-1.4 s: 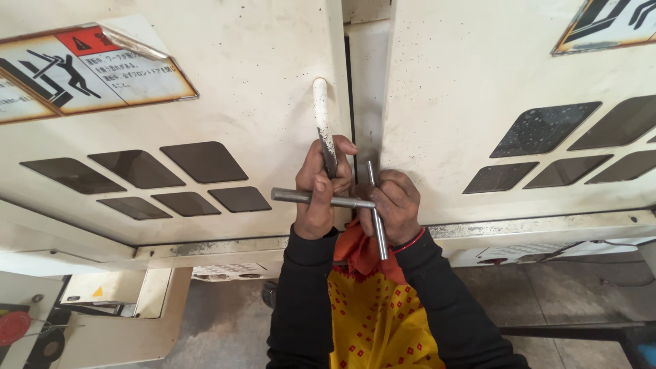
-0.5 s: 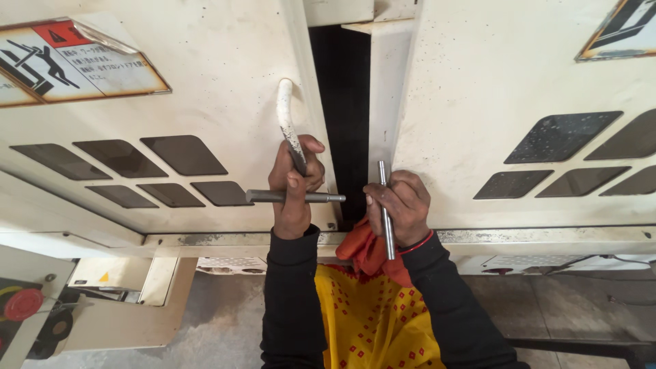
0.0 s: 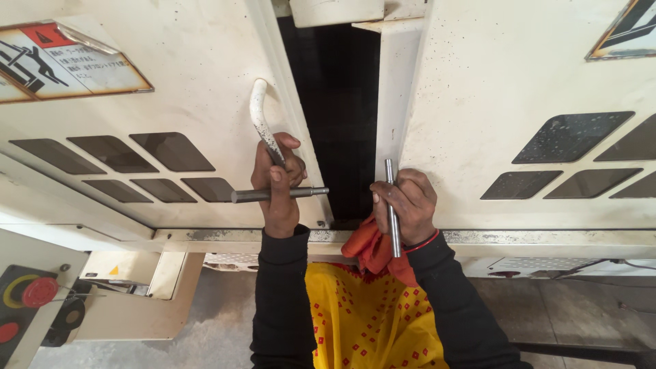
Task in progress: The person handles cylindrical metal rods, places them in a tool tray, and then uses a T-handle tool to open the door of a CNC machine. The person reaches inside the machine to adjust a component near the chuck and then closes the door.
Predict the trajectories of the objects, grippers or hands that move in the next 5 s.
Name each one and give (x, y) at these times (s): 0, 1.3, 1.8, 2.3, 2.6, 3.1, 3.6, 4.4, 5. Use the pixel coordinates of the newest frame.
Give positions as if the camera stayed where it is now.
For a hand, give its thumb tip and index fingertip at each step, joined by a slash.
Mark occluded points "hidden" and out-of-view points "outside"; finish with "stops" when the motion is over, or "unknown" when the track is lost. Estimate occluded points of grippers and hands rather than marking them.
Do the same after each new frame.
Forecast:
cream sliding machine door with white handle: (159, 121) (151, 124) (153, 125) (155, 124) (157, 124) (153, 126) (87, 134) (5, 123) (17, 131)
cream sliding machine door with chrome handle: (538, 123) (533, 124) (530, 124) (531, 124) (532, 125) (534, 124) (598, 130) outside hidden
dark stepped steel rod: (279, 194) (278, 193) (279, 192) (280, 192) (281, 192) (275, 193) (194, 195) (112, 199) (226, 113)
steel rod: (393, 208) (394, 208) (394, 206) (394, 207) (394, 207) (399, 208) (487, 211) (391, 217) (343, 220)
shiny machined steel rod: hidden hidden hidden hidden hidden hidden (206, 91) (206, 91) (193, 76)
orange cloth: (376, 251) (375, 251) (373, 249) (374, 250) (375, 250) (381, 250) (449, 251) (627, 257) hidden
left hand: (272, 167)/(295, 143) (273, 165)/(292, 142) (277, 166)/(295, 142) (276, 166)/(295, 142) (277, 165)/(295, 143) (275, 167)/(294, 149) (183, 163)/(195, 153) (89, 178)/(61, 169) (231, 108)/(226, 97)
right hand: (380, 189)/(375, 183) (381, 188)/(377, 185) (383, 189)/(377, 185) (383, 189)/(377, 185) (383, 188)/(378, 184) (389, 189)/(384, 186) (475, 196)/(472, 188) (642, 201)/(647, 191) (342, 219)/(340, 204)

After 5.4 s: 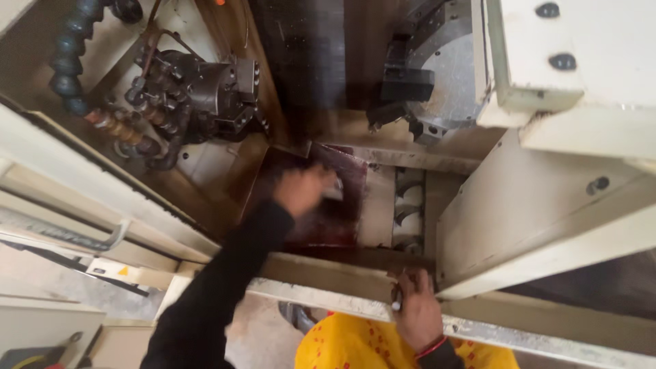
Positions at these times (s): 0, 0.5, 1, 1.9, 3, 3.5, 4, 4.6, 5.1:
dark stepped steel rod: (326, 192) (291, 278) (295, 277) (298, 263) (271, 265) outside (614, 358) (646, 367) (648, 363)
steel rod: (397, 299) (327, 129) (305, 102) (286, 92) (263, 109) hidden hidden hidden hidden
shiny machined steel rod: (330, 184) (284, 268) (280, 255) (277, 237) (262, 268) outside outside (649, 285) outside
shiny machined steel rod: outside outside outside outside outside outside outside (648, 282) outside
left hand: (315, 187)/(329, 176) (293, 279)/(295, 255) (295, 276)/(299, 252) (297, 267)/(298, 239) (283, 261)/(279, 251) outside/(507, 339) outside (599, 233)/(605, 242) outside/(533, 346)
right hand: (394, 297)/(393, 273) (335, 125)/(356, 113) (318, 100)/(325, 93) (270, 125)/(302, 83) (277, 165)/(273, 158) outside/(506, 357) (604, 355)/(613, 339) (634, 354)/(642, 351) (622, 358)/outside

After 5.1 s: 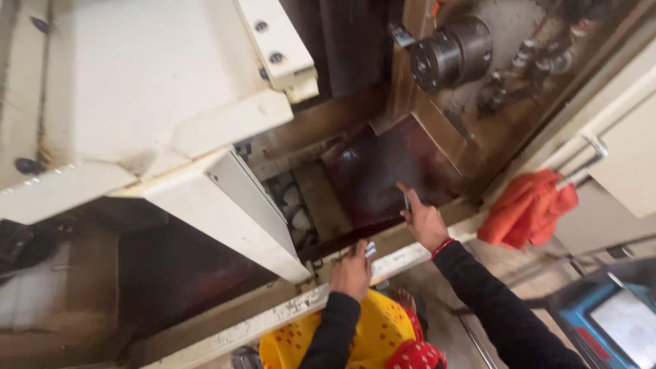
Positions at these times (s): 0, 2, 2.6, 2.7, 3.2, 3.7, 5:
cream sliding machine door with chrome handle: (610, 144) (610, 144) (610, 144) (610, 144) (610, 144) hidden (537, 171)
dark stepped steel rod: (407, 203) hidden (384, 70) stops
shiny machined steel rod: (367, 252) (351, 258) (351, 250) (353, 246) (351, 249) (348, 246) (361, 258)
shiny machined steel rod: (369, 247) (350, 241) (346, 236) (346, 232) (343, 236) (338, 233) (352, 253)
orange cloth: (526, 209) (526, 209) (526, 209) (526, 209) (526, 209) (526, 209) (506, 213)
left hand: (368, 260)/(363, 242) (351, 265)/(348, 248) (351, 257)/(347, 240) (351, 255)/(347, 238) (349, 256)/(344, 240) (346, 251)/(340, 238) (359, 266)/(355, 250)
right hand: (401, 210)/(400, 179) (421, 92)/(390, 81) (357, 108)/(360, 99) (373, 82)/(369, 86) (378, 69)/(368, 74) (288, 92)/(292, 94) (564, 161)/(559, 157)

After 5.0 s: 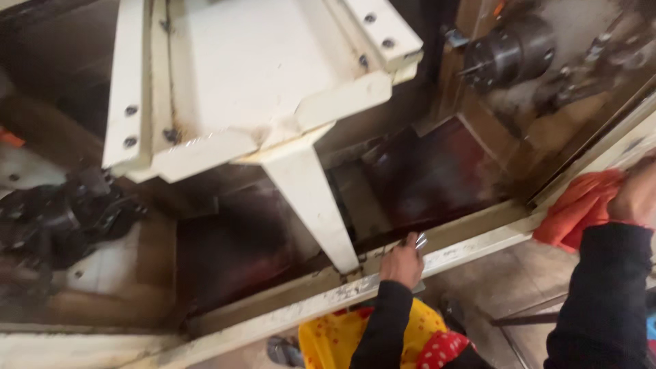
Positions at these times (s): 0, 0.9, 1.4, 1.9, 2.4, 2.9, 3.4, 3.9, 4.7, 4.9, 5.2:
cream sliding machine door with white handle: hidden outside outside outside (58, 351) (124, 331) (149, 298) (244, 236) (273, 211) (263, 228) (251, 221)
cream sliding machine door with chrome handle: (620, 164) (375, 233) (324, 269) (335, 237) (383, 203) (375, 229) (392, 212) (412, 194) (431, 209) (443, 192) (464, 177)
shiny machined steel rod: (420, 245) (279, 323) outside outside (41, 353) (95, 343) (222, 314) (342, 280) (365, 270) (368, 274) (343, 293)
shiny machined steel rod: (418, 239) (276, 318) outside outside (43, 347) (96, 338) (222, 306) (342, 273) (365, 261) (369, 267) (346, 286)
orange cloth: (579, 208) (396, 295) (351, 313) (372, 298) (389, 271) (374, 285) (386, 283) (420, 293) (429, 279) (436, 278) (392, 275)
left hand: (419, 253)/(414, 237) (284, 324)/(274, 309) outside outside (48, 337)/(61, 332) (106, 329)/(91, 326) (226, 301)/(232, 294) (350, 276)/(339, 258) (373, 274)/(360, 257) (377, 273)/(365, 254) (360, 285)/(360, 273)
right hand: outside/(654, 148) (383, 247)/(398, 241) (346, 252)/(364, 243) (355, 250)/(369, 239) (369, 236)/(390, 233) (367, 245)/(384, 242) (368, 247)/(385, 239) (374, 256)/(393, 243) (384, 250)/(390, 238) (386, 250)/(390, 237) (394, 286)/(402, 261)

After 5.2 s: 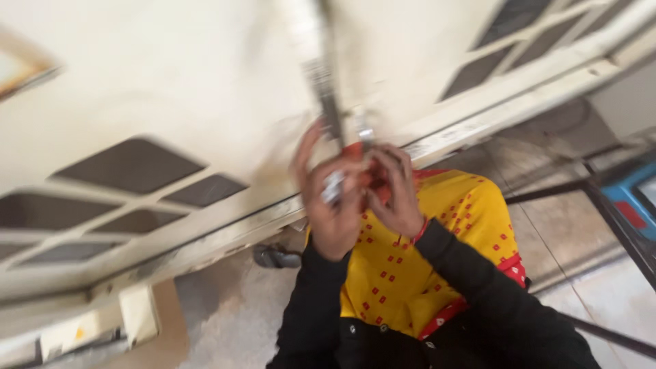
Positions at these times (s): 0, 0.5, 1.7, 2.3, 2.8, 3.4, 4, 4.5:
shiny machined steel rod: (331, 192) (444, 232) (437, 144) (438, 142) (438, 141) (438, 139) (433, 139) (448, 198)
shiny machined steel rod: (334, 182) (448, 228) outside outside outside outside outside (516, 210)
left hand: (353, 178)/(350, 166) (453, 233)/(454, 217) (442, 146)/(452, 134) (441, 146)/(451, 133) (441, 146)/(449, 133) (439, 146)/(448, 132) (436, 145)/(445, 132) (447, 176)/(457, 186)
right hand: (374, 187)/(383, 158) (442, 251)/(427, 254) (655, 214)/outside outside outside outside outside (512, 226)/(509, 216)

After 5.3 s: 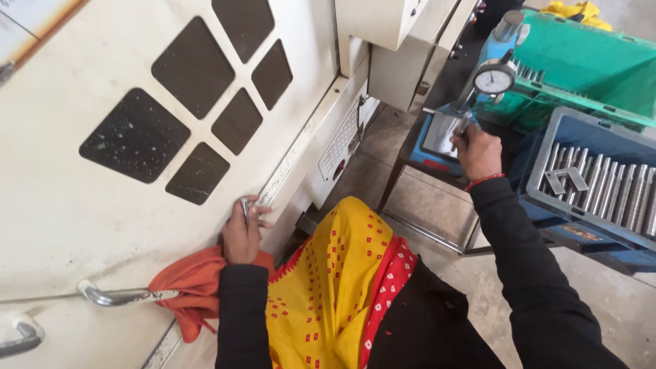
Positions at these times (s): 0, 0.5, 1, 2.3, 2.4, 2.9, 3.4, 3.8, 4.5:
shiny machined steel rod: (460, 129) (465, 132) (464, 124) (464, 116) (458, 130) (434, 171) (380, 212) (503, 184) (484, 176)
shiny machined steel rod: (246, 211) (245, 210) (243, 208) (244, 209) (243, 209) (243, 211) (371, 216) (495, 179) (477, 175)
left hand: (251, 205)/(256, 199) (252, 204)/(256, 197) (252, 204)/(256, 196) (252, 205)/(256, 198) (251, 204)/(255, 197) (255, 205)/(264, 201) (358, 220)/(367, 214) (353, 234)/(366, 232) (341, 249)/(353, 247)
right hand: (450, 138)/(462, 138) (450, 143)/(459, 138) (452, 136)/(457, 130) (450, 126)/(455, 125) (448, 135)/(450, 134) (429, 178)/(419, 178) (379, 230)/(375, 227) (487, 176)/(485, 174) (468, 181)/(480, 179)

